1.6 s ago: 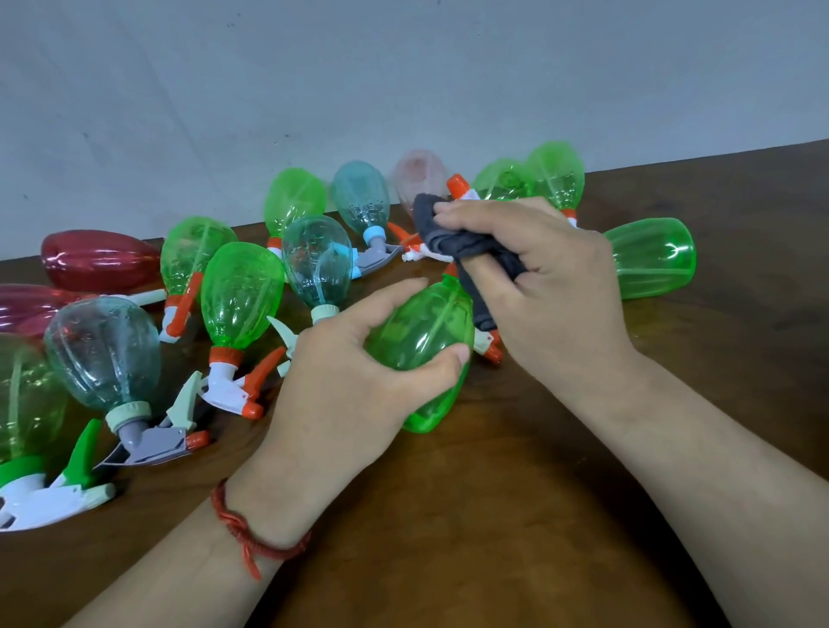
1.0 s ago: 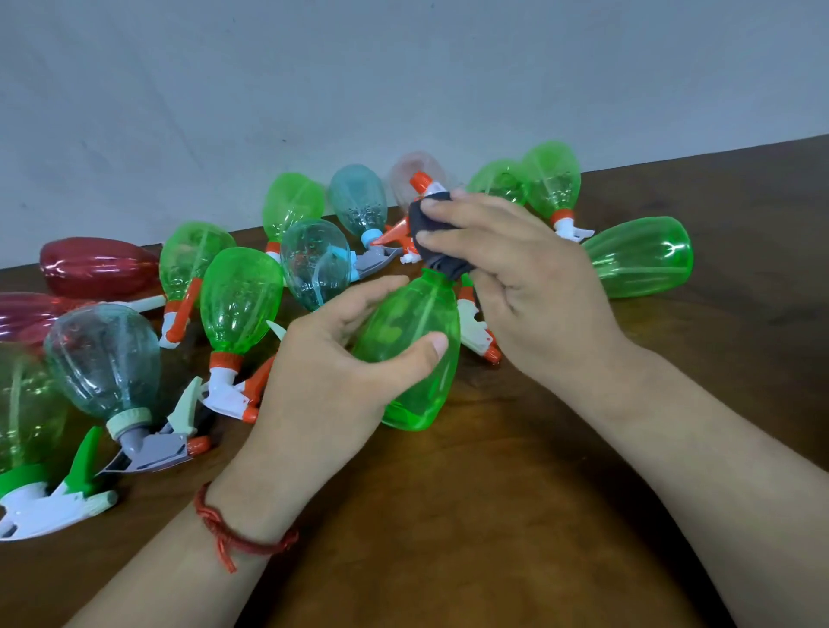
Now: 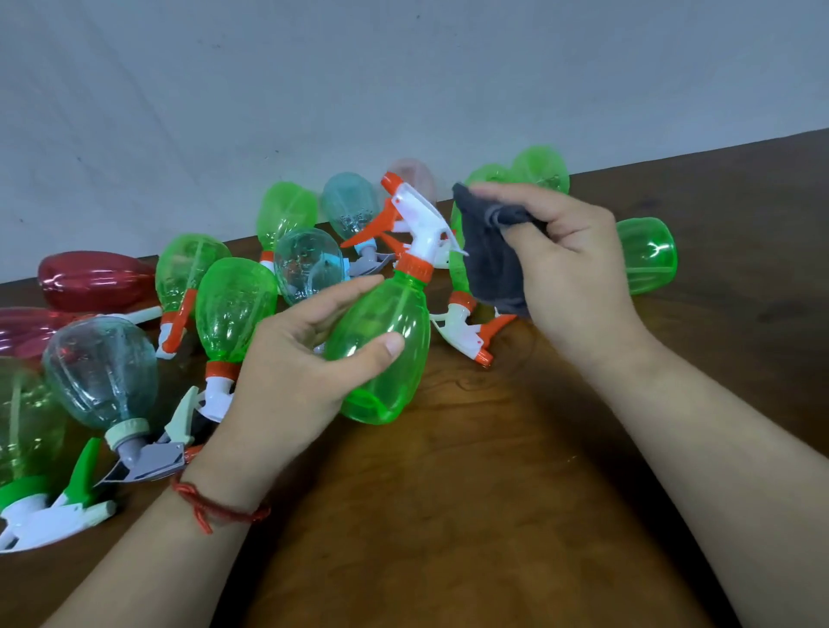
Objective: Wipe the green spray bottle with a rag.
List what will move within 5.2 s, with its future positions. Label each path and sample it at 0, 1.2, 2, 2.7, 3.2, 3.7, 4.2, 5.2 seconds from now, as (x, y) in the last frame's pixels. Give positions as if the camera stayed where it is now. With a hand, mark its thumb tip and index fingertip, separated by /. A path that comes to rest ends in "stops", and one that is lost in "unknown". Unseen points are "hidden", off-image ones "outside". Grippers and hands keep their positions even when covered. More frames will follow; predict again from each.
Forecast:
green spray bottle with white and orange trigger: (391, 317) (361, 300) (370, 299) (407, 319) (392, 316) (373, 299) (361, 296) (363, 315)
dark gray rag: (491, 253) (438, 327) (438, 321) (434, 232) (426, 236) (433, 254) (452, 285) (490, 276)
left hand: (403, 342)/(380, 279) (307, 279)/(331, 270) (346, 300)/(353, 273) (421, 350)/(403, 282) (405, 336)/(387, 277) (374, 317)/(354, 263) (359, 314)/(340, 259) (361, 342)/(352, 283)
right hand: (513, 225)/(476, 197) (436, 299)/(409, 266) (449, 294)/(412, 257) (473, 257)/(434, 221) (469, 255)/(422, 233) (474, 276)/(423, 266) (465, 273)/(437, 243) (500, 249)/(471, 215)

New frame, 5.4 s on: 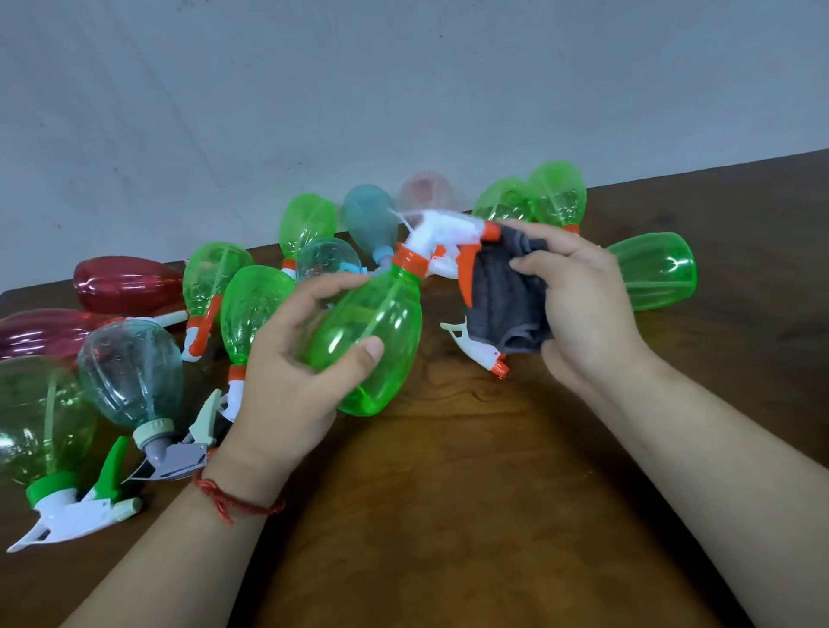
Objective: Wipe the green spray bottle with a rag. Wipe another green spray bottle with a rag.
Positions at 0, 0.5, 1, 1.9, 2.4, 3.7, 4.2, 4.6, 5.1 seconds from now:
green spray bottle with white and orange trigger: (380, 317) (366, 280) (79, 330) outside outside stops
dark gray rag: (505, 291) (448, 366) (240, 412) outside outside (369, 370) (404, 326) (402, 334) (401, 325)
green spray bottle with white and orange trigger: (249, 326) (249, 326) (249, 326) (249, 326) (249, 326) (257, 325) (251, 301) (255, 309) (289, 281)
left hand: (374, 340)/(364, 285) (363, 301)/(345, 265) (52, 378)/(3, 312) outside outside (179, 358)/(249, 344) (247, 303)/(254, 281) (281, 310)/(237, 274) (310, 301)/(241, 263)
right hand: (516, 274)/(495, 231) (451, 344)/(409, 284) (250, 376)/(121, 315) outside outside (358, 334)/(342, 318) (400, 293)/(382, 274) (395, 300)/(379, 282) (392, 297)/(378, 285)

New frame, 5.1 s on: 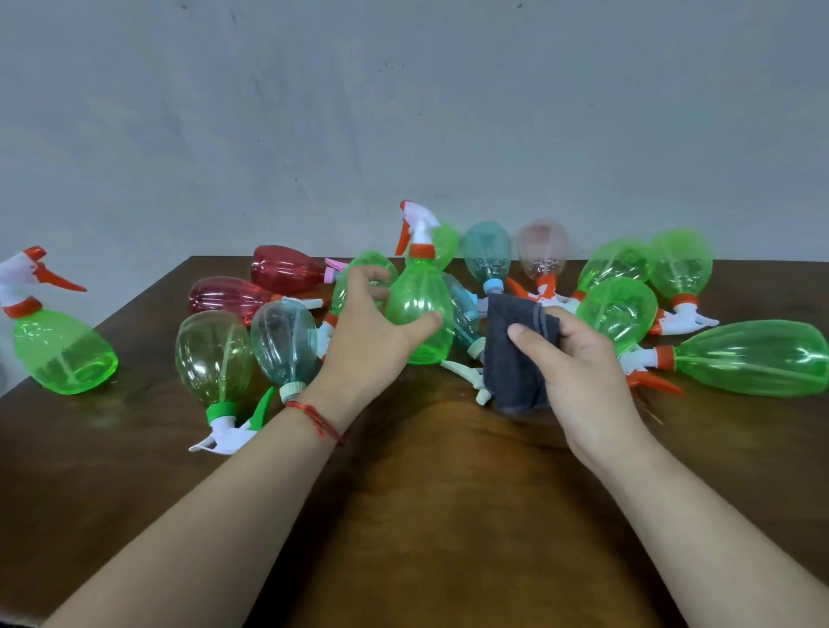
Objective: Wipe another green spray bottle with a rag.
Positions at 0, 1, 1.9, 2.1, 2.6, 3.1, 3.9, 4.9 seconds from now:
dark gray rag: (518, 354) (531, 329) (496, 369) (505, 361) (536, 339) (505, 356) (543, 335) (550, 321)
green spray bottle with white and orange trigger: (421, 295) (492, 347) (435, 306) (454, 321) (491, 351) (455, 321) (496, 349) (501, 340)
left hand: (441, 316)/(393, 275) (507, 422)/(493, 302) (478, 363)/(429, 270) (492, 385)/(450, 282) (509, 422)/(488, 306) (497, 393)/(453, 284) (510, 430)/(490, 309) (515, 423)/(483, 301)
right hand: (515, 328)/(506, 316) (551, 336)/(526, 300) (531, 376)/(477, 346) (538, 368)/(489, 328) (547, 343)/(516, 302) (543, 367)/(488, 330) (548, 333)/(516, 299) (546, 332)/(521, 290)

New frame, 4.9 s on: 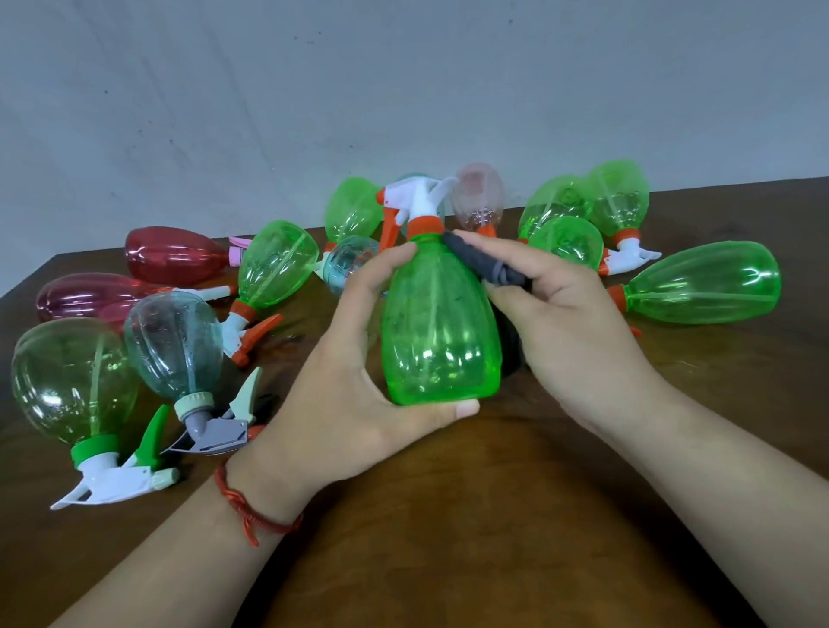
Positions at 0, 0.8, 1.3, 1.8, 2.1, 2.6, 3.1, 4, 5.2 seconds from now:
dark gray rag: (494, 272) (440, 335) (480, 296) (450, 331) (456, 332) (493, 278) (466, 329) (499, 282) (470, 318)
green spray bottle with white and orange trigger: (438, 303) (365, 284) (434, 323) (377, 290) (375, 287) (443, 309) (383, 291) (440, 313) (402, 295)
left hand: (466, 401)/(410, 257) (430, 346)/(352, 238) (465, 405)/(424, 275) (442, 352)/(365, 252) (437, 344)/(358, 249) (468, 408)/(415, 266) (443, 364)/(374, 242) (467, 410)/(422, 265) (443, 375)/(387, 248)
right hand: (490, 286)/(455, 237) (480, 337)/(407, 317) (495, 301)/(447, 263) (490, 334)/(415, 303) (493, 331)/(421, 295) (492, 289)/(452, 243) (493, 318)/(433, 281) (494, 287)/(457, 246) (480, 304)/(442, 270)

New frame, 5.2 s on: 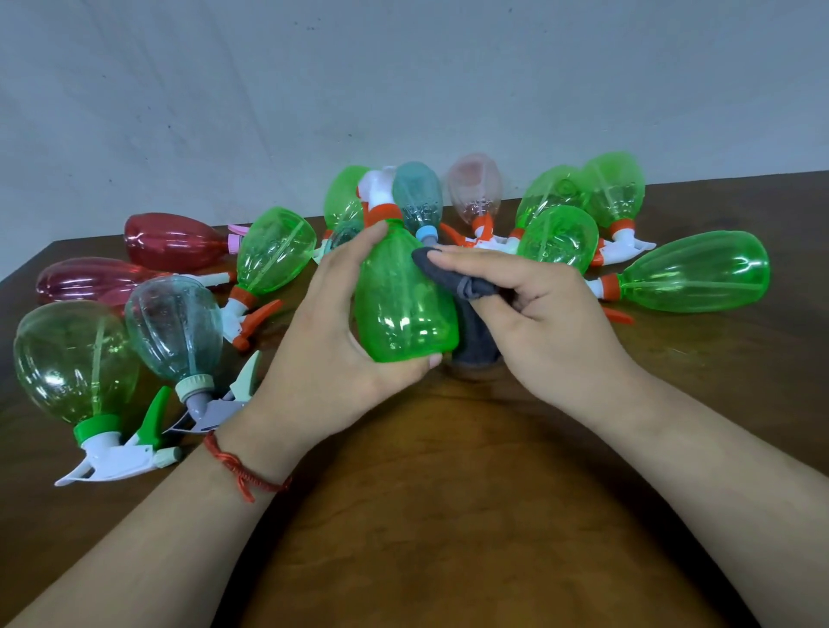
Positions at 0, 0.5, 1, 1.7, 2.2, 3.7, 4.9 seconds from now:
dark gray rag: (466, 302) (485, 286) (449, 316) (505, 274) (461, 303) (453, 310) (481, 295)
green spray bottle with white and orange trigger: (400, 278) (427, 294) (353, 255) (442, 290) (391, 273) (367, 260) (416, 279)
left hand: (439, 357)/(385, 232) (454, 383)/(419, 247) (422, 309)/(332, 211) (466, 387)/(423, 244) (440, 342)/(373, 229) (422, 322)/(349, 216) (451, 363)/(397, 234)
right hand: (476, 288)/(439, 254) (481, 273)/(448, 238) (474, 311)/(425, 273) (495, 276)/(467, 224) (482, 302)/(432, 261) (466, 304)/(428, 266) (481, 287)/(446, 242)

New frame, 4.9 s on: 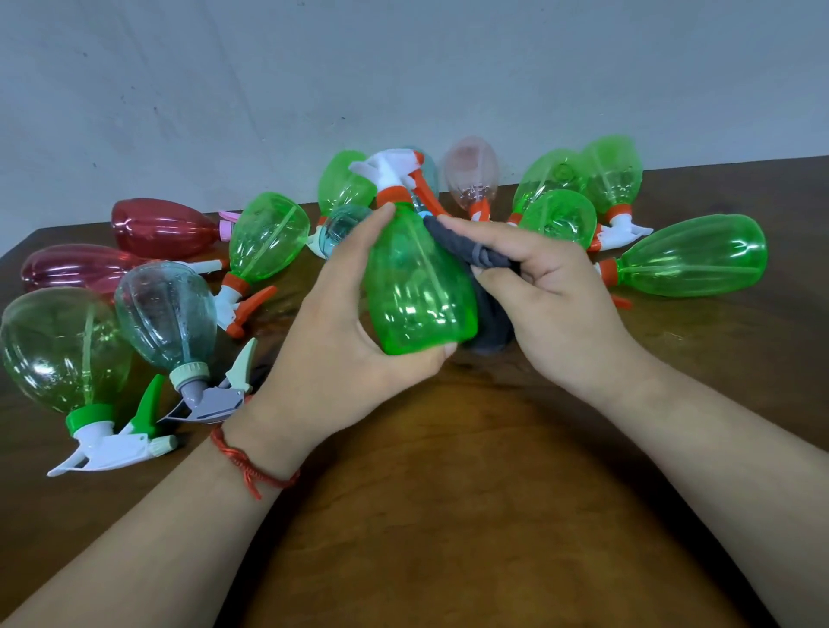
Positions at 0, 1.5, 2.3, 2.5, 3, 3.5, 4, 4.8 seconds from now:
dark gray rag: (481, 278) (485, 276) (487, 275) (494, 260) (450, 303) (482, 284) (487, 267) (484, 280)
green spray bottle with white and orange trigger: (414, 263) (420, 267) (420, 257) (440, 276) (354, 230) (421, 262) (428, 263) (422, 258)
left hand: (450, 347)/(395, 217) (455, 356)/(408, 223) (446, 350)/(396, 216) (466, 377)/(428, 234) (411, 299)/(330, 191) (452, 349)/(404, 219) (458, 361)/(418, 223) (455, 349)/(404, 216)
right hand: (481, 271)/(445, 225) (478, 269)/(447, 230) (476, 264)/(451, 224) (483, 261)/(457, 222) (459, 290)/(425, 247) (479, 274)/(449, 223) (482, 270)/(457, 216) (477, 276)/(454, 220)

